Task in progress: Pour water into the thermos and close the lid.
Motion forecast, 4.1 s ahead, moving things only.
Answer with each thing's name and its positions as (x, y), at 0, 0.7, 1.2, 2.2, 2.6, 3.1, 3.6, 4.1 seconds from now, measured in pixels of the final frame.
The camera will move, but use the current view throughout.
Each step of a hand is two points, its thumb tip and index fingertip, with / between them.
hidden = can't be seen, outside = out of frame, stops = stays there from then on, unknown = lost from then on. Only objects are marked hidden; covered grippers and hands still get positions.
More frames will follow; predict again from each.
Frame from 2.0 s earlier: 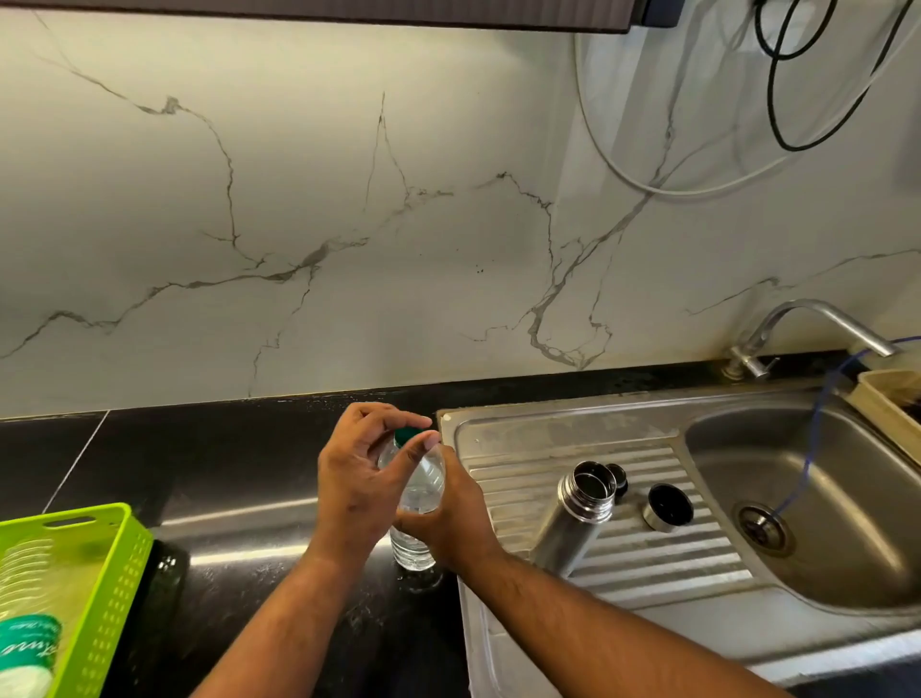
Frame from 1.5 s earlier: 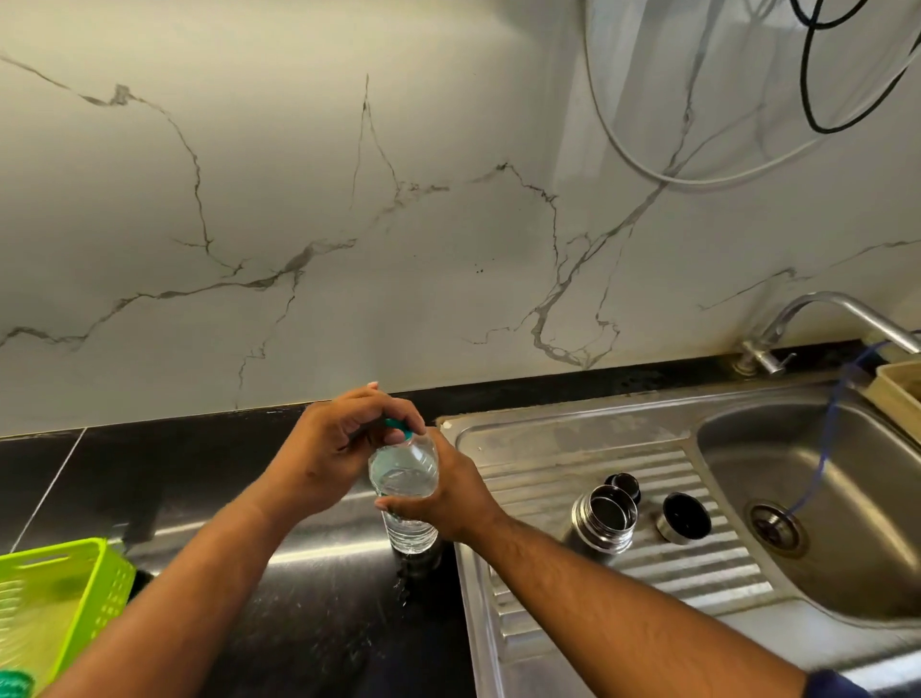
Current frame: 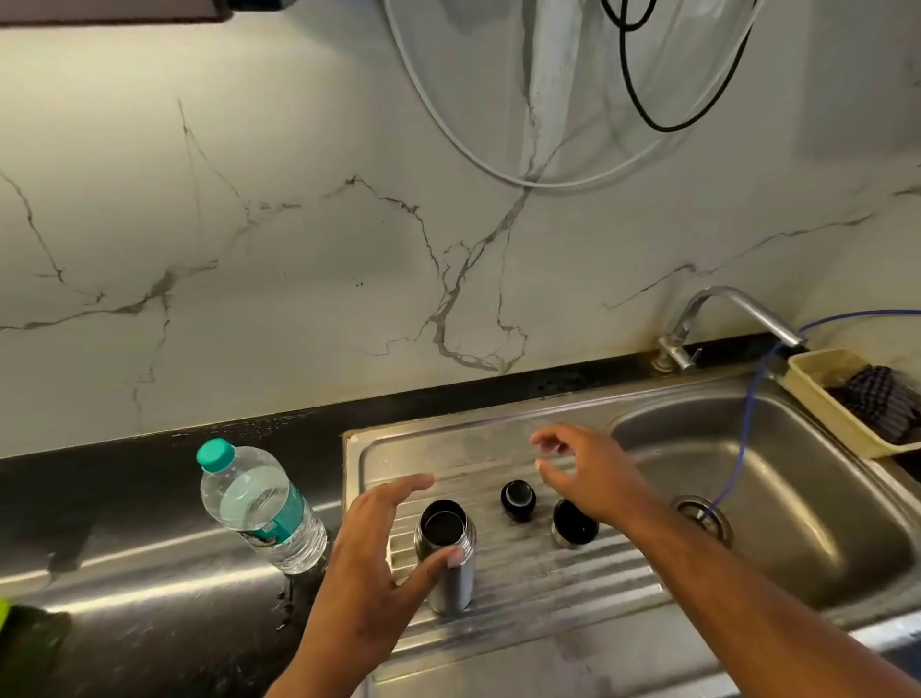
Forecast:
black thermos stopper: (518, 499) (509, 466) (460, 459) (438, 515) (439, 520) (436, 527) (429, 525) (429, 531)
right hand: (536, 464)/(530, 439) (497, 488)/(500, 447) (463, 493)/(450, 424) (431, 544)/(406, 492) (431, 550)/(408, 496) (438, 565)/(392, 500) (419, 551)/(414, 501) (445, 554)/(391, 503)

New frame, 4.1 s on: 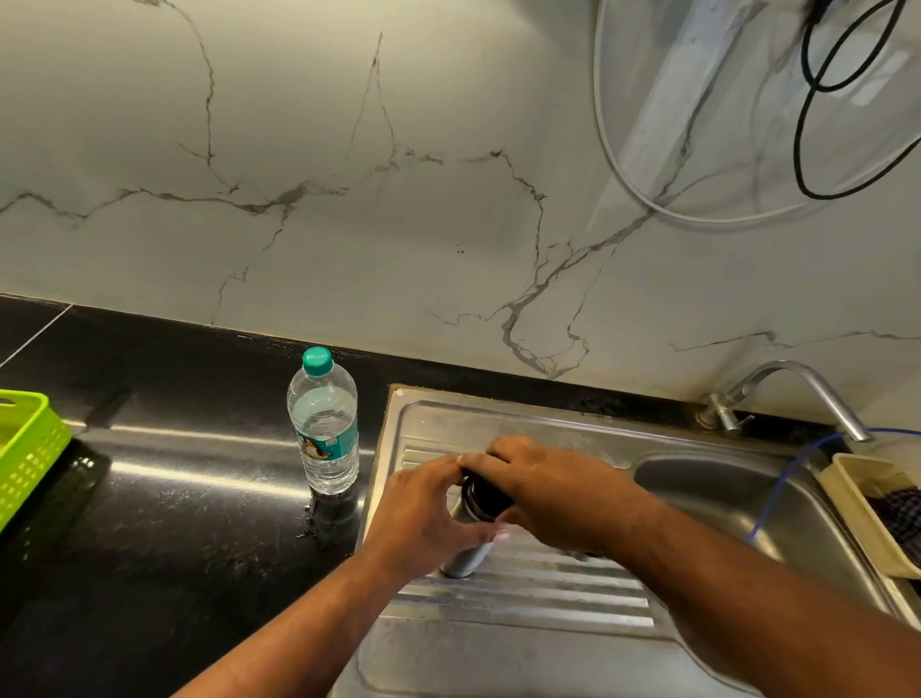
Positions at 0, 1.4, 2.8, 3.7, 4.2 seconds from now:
steel thermos: (469, 535) (463, 526) (469, 553) (490, 529) (490, 530)
steel thermos cup lid: (601, 533) (601, 533) (601, 533) (598, 530) (580, 504)
left hand: (511, 527)/(492, 463) (506, 526)/(493, 461) (524, 536)/(502, 522) (525, 535)/(505, 495) (526, 534)/(503, 493)
right hand: (493, 518)/(456, 456) (458, 496)/(490, 456) (464, 488)/(494, 493) (569, 543)/(578, 479) (569, 491)/(579, 487)

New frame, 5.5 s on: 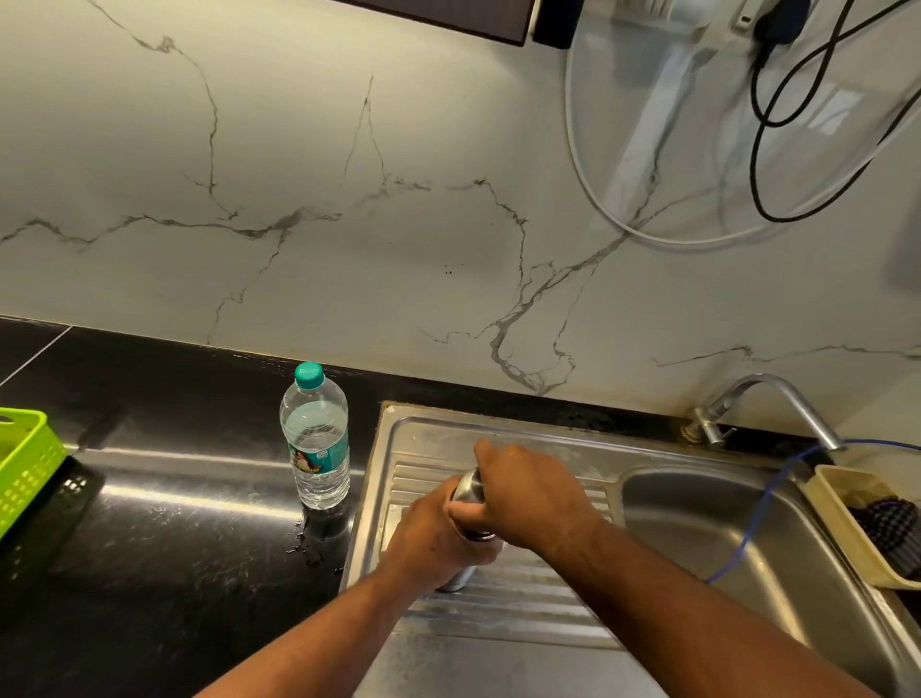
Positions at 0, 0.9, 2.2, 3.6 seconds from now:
steel thermos: (462, 554) (464, 551) (466, 555) (439, 406)
steel thermos cup lid: (472, 498) (477, 509) (492, 496) (449, 358)
left hand: (502, 550)/(490, 500) (503, 549)/(488, 506) (492, 563)/(495, 499) (470, 394)/(440, 366)
right hand: (444, 502)/(475, 464) (488, 528)/(440, 480) (452, 528)/(455, 447) (525, 492)/(521, 493)

